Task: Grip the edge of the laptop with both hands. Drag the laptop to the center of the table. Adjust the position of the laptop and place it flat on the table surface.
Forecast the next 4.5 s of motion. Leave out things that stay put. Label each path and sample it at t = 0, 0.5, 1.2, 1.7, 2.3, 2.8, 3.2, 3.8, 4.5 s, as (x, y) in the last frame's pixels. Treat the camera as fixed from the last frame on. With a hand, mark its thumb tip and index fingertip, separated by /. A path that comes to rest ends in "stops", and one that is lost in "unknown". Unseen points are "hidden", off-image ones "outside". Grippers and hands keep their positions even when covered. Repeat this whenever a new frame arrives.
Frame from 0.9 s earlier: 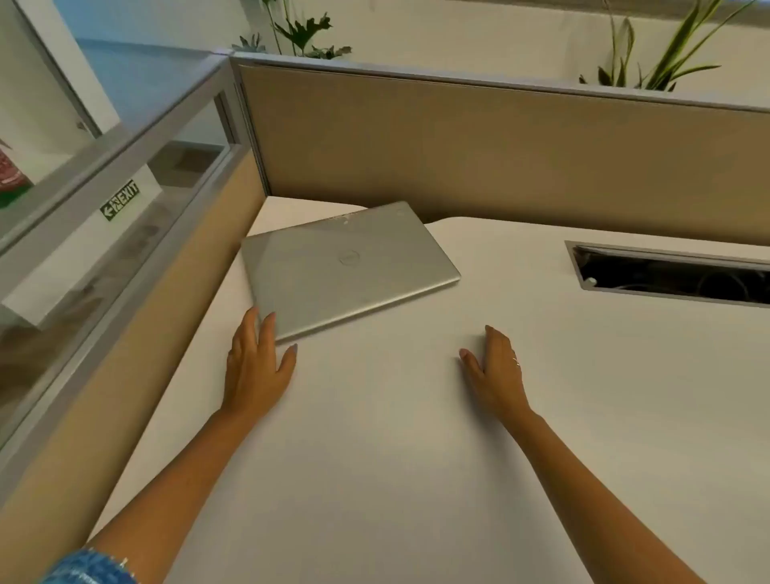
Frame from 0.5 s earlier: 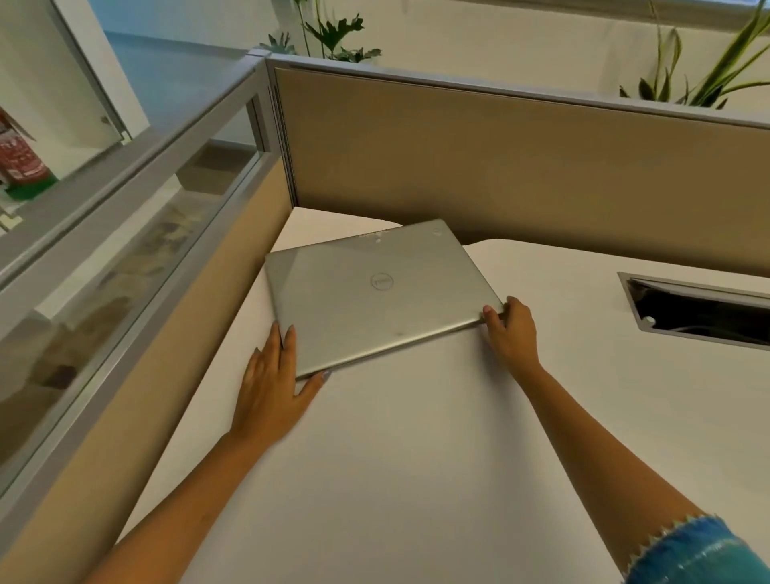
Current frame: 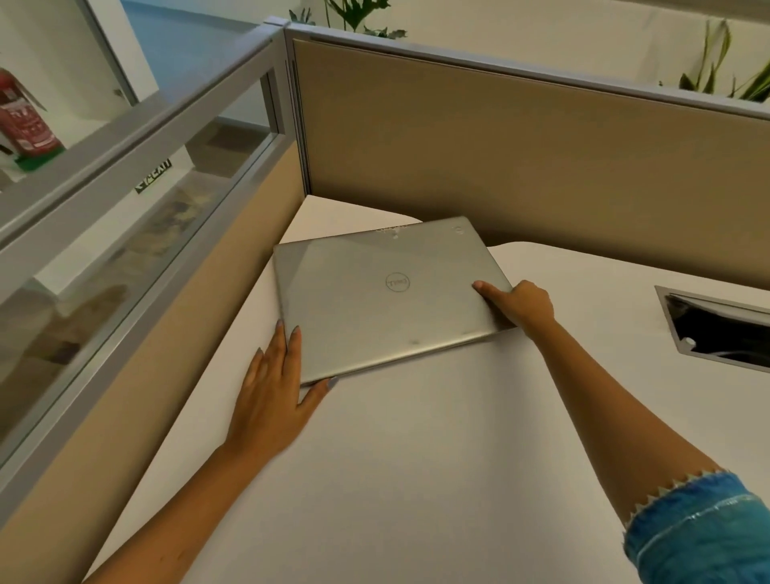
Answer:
silver Dell laptop: (396, 285) (394, 285) (390, 287) (421, 342) (617, 472) outside outside (761, 500) (748, 492)
left hand: (331, 382)/(294, 325) (306, 359)/(274, 308) (289, 293)/(285, 317) (311, 348)/(297, 377) (478, 468)/(462, 489) (643, 524)/(576, 509) (654, 509)/(594, 516) (630, 523)/(598, 520) outside/(672, 514)
right hand: (476, 280)/(509, 302) (483, 280)/(494, 308) (486, 284)/(493, 310) (526, 350)/(541, 383) (740, 488)/(763, 534) outside outside outside outside

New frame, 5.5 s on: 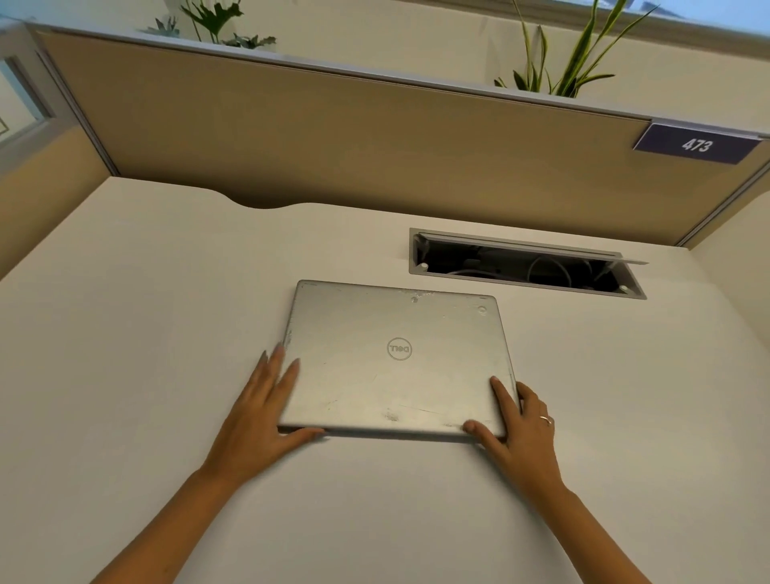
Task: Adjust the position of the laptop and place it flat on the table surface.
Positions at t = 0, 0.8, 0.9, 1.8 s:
left hand: (326, 433)/(299, 360) (299, 413)/(277, 363) (298, 414)/(277, 361) (326, 395)/(304, 368)

